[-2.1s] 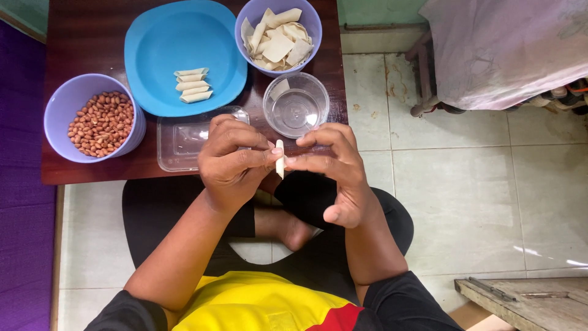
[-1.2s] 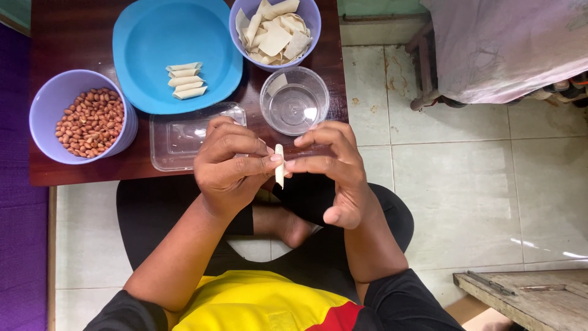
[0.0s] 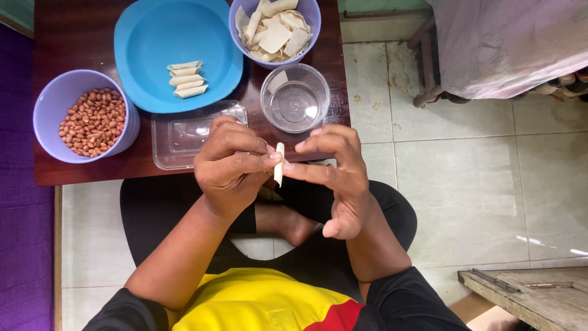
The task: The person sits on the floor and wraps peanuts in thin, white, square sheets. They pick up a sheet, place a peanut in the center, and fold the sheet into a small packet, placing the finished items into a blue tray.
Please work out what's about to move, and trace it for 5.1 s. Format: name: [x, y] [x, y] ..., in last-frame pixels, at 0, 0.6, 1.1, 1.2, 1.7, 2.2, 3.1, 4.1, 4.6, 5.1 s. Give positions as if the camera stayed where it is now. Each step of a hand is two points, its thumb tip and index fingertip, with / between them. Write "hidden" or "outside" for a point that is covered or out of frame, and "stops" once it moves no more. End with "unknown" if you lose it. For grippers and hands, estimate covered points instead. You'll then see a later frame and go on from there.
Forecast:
white rolled pastry sheet: [279, 164] [278, 166] [278, 166] [277, 166] [277, 166] [278, 166] [288, 173] [296, 173] [298, 173] [301, 171]
left hand: [282, 151]/[281, 162] [282, 154]/[279, 163] [283, 156]/[279, 163] [284, 156]/[280, 163] [283, 156]/[280, 163] [284, 157]/[281, 164] [293, 162]/[288, 169] [302, 172]/[294, 167] [305, 173]/[296, 168] [306, 174]/[304, 169]
right hand: [321, 185]/[276, 170] [321, 223]/[282, 166] [320, 222]/[283, 164] [320, 222]/[282, 162] [321, 225]/[281, 166] [320, 227]/[281, 169] [296, 172]/[298, 170] [303, 168]/[304, 168] [304, 164]/[305, 164] [306, 165]/[322, 160]

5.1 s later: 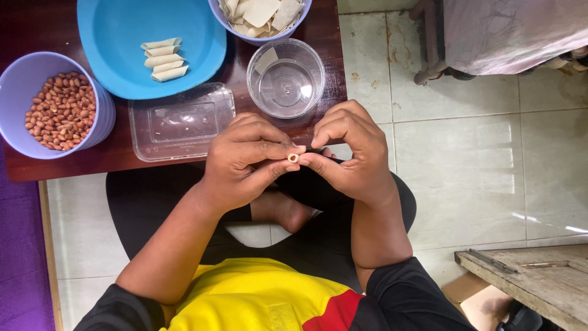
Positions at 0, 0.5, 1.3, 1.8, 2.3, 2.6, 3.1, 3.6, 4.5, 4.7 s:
white rolled pastry sheet: [293, 158] [298, 155] [304, 147] [303, 148] [305, 157] [304, 163] [290, 164] [288, 168] stops
left hand: [298, 161]/[296, 156] [297, 163]/[306, 159] [311, 177]/[319, 140] [311, 173]/[318, 146] [302, 165]/[321, 152] [301, 165]/[313, 154] [298, 170]/[292, 157] [294, 168]/[285, 162] [288, 172]/[288, 171] [284, 173]/[290, 169]
right hand: [298, 151]/[315, 145] [295, 159]/[319, 141] [301, 150]/[312, 139] [301, 151]/[312, 140] [300, 157]/[311, 142] [301, 161]/[311, 143] [312, 160]/[318, 143] [303, 173]/[303, 165] [296, 206]/[287, 171] [298, 208]/[289, 173]

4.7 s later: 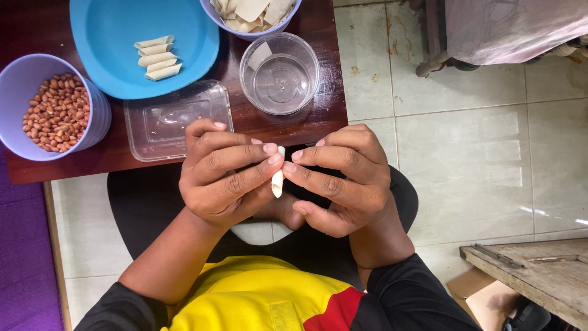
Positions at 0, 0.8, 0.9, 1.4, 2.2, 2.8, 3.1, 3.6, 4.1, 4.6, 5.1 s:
white rolled pastry sheet: [278, 171] [279, 173] [278, 173] [281, 168] [284, 164] [283, 166] [282, 169] [284, 168] [289, 173] [290, 172] [291, 168]
left hand: [277, 173]/[284, 169] [289, 169]/[289, 157] [288, 167]/[288, 157] [290, 170]/[283, 163] [293, 170]/[291, 155] [289, 169]/[284, 156] [289, 169]/[280, 161] [291, 170]/[281, 158] [294, 178]/[284, 166] [300, 180]/[286, 167] [297, 178]/[289, 166]
right hand: [292, 209]/[282, 173] [300, 211]/[288, 167] [302, 210]/[290, 167] [316, 187]/[310, 156] [294, 167]/[303, 157] [290, 167]/[295, 153] [291, 170]/[291, 150] [290, 169]/[295, 161] [295, 184]/[304, 171] [300, 176]/[310, 172] [296, 168]/[309, 165]

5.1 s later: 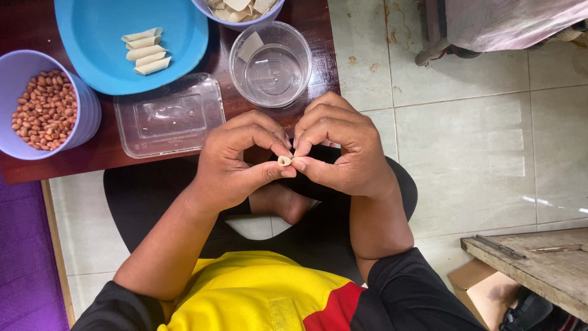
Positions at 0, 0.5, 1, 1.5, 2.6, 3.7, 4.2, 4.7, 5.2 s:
white rolled pastry sheet: [285, 161] [281, 159] [271, 165] [256, 182] [233, 159] [232, 161] stops
left hand: [292, 171]/[283, 159] [282, 168]/[282, 157] [273, 179]/[279, 158] [255, 191]/[261, 175] [237, 167]/[240, 146] [246, 165]/[233, 154] [241, 168]/[227, 160] [241, 171]/[231, 145] [231, 168]/[225, 159]
right hand: [291, 161]/[303, 157] [286, 162]/[303, 151] [271, 173]/[289, 154] [257, 185]/[269, 160] [241, 168]/[253, 142] [235, 160]/[236, 150] [241, 169]/[240, 135] [238, 164]/[242, 140] [232, 164]/[230, 155]

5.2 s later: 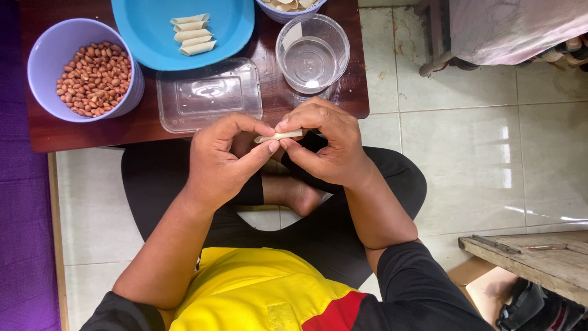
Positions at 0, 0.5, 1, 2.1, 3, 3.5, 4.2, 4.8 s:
white rolled pastry sheet: [278, 136] [248, 126] [222, 123] [260, 74] [269, 114] [276, 122] [288, 104] [289, 95]
left hand: [270, 143]/[266, 134] [245, 127]/[241, 125] [223, 126]/[219, 123] [258, 86]/[253, 65] [268, 126]/[258, 110] [272, 130]/[261, 116] [285, 118]/[277, 103] [286, 105]/[280, 97]
right hand: [277, 135]/[279, 125] [265, 128]/[265, 118] [242, 130]/[241, 119] [265, 87]/[271, 62] [264, 119]/[264, 105] [276, 130]/[278, 114] [291, 104]/[296, 84] [297, 89]/[296, 83]

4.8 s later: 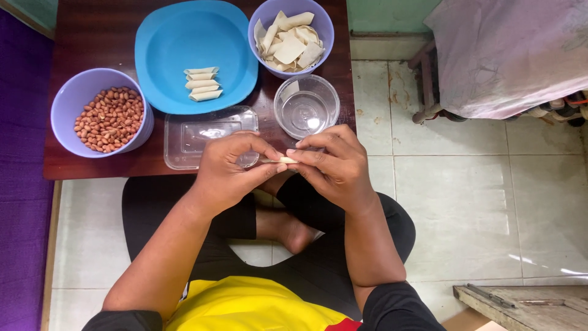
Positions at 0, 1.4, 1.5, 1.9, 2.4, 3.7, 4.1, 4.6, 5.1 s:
white rolled pastry sheet: [282, 160] [288, 160] [287, 159] [289, 158] [292, 160] [298, 159] [296, 160] [299, 159] [301, 162]
left hand: [280, 166]/[274, 160] [287, 165]/[281, 160] [287, 165]/[281, 159] [288, 161]/[287, 155] [294, 167]/[292, 159] [291, 159]/[290, 159] [293, 162]/[290, 161] stops
right hand: [289, 157]/[288, 153] [293, 159]/[297, 153] [295, 159]/[299, 155] [295, 160]/[298, 151] [298, 162]/[302, 158] [301, 162]/[298, 154] [302, 162]/[298, 154] [302, 165]/[298, 155] [301, 164]/[301, 163]

